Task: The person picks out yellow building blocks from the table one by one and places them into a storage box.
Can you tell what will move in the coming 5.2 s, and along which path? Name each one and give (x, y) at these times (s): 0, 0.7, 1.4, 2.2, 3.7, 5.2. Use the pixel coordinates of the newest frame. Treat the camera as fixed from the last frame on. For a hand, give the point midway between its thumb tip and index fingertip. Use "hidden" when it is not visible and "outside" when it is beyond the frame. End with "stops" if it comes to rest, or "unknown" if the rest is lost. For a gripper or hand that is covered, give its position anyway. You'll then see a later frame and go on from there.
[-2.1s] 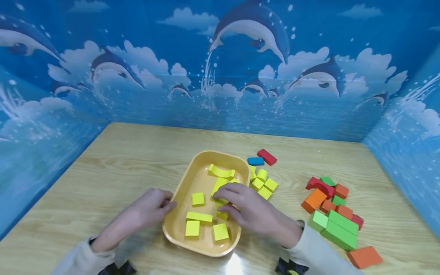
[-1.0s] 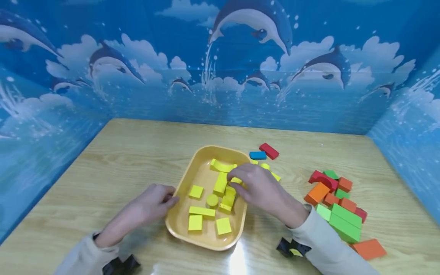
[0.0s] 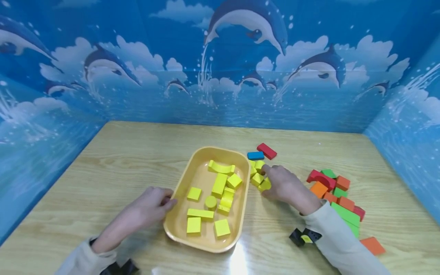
yellow square block: (265, 185) (266, 182) (252, 167) (203, 185) stops
yellow square block: (271, 179) (271, 179) (271, 179) (271, 179) (269, 176) (237, 162)
right hand: (261, 185) (263, 185) (246, 169) (199, 185) (266, 178) (233, 164)

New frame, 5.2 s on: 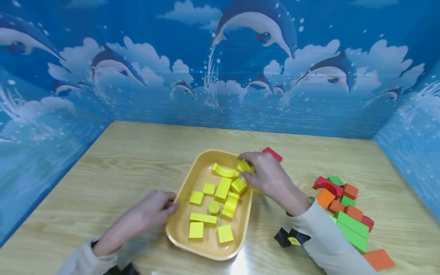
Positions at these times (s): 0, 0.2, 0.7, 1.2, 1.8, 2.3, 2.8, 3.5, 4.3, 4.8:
yellow square block: (243, 167) (229, 171) (214, 178) stops
yellow cylinder block: (263, 171) (263, 171) (263, 171) (263, 171) (262, 170) (262, 169) (261, 158) (215, 168) (206, 171) (206, 171)
right hand: (238, 168) (224, 173) (212, 181) (214, 180) (245, 163) (261, 169) (258, 158) (214, 171) (211, 166) (252, 161)

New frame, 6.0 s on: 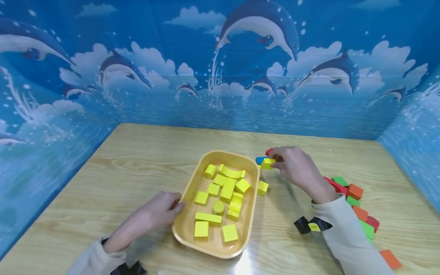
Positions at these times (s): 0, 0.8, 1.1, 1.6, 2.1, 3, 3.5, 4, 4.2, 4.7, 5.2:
small yellow rectangular block: (267, 163) (225, 195) (224, 198) (219, 201) stops
yellow cube block: (263, 188) (263, 188) (263, 188) (263, 188) (263, 188) (266, 177) (238, 187) (224, 213) (223, 215) (227, 219) (227, 219)
right hand: (268, 165) (228, 197) (230, 199) (232, 194) (259, 171) (262, 177) (235, 187) (218, 214) (217, 217) (221, 209) (243, 168)

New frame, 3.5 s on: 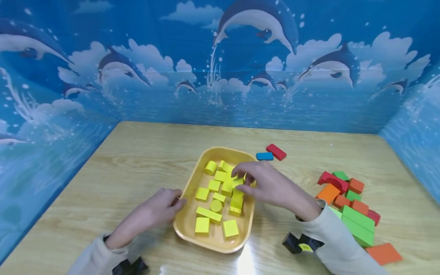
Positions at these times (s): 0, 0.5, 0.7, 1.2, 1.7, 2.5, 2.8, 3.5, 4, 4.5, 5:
yellow cube block: (238, 183) (224, 209) (223, 212) (227, 215) stops
small yellow wedge-like block: (259, 164) (259, 164) (259, 164) (259, 164) hidden hidden hidden hidden (264, 161) (244, 157) (209, 176)
right hand: (234, 184) (218, 211) (218, 213) (221, 205) (243, 164) (253, 168) (257, 171) (256, 171) (257, 164) (237, 159) (204, 173)

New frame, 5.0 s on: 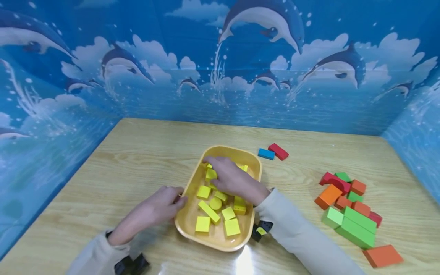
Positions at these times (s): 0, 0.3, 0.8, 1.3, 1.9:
right hand: (206, 171) (206, 172) (211, 181) (211, 182) (211, 188)

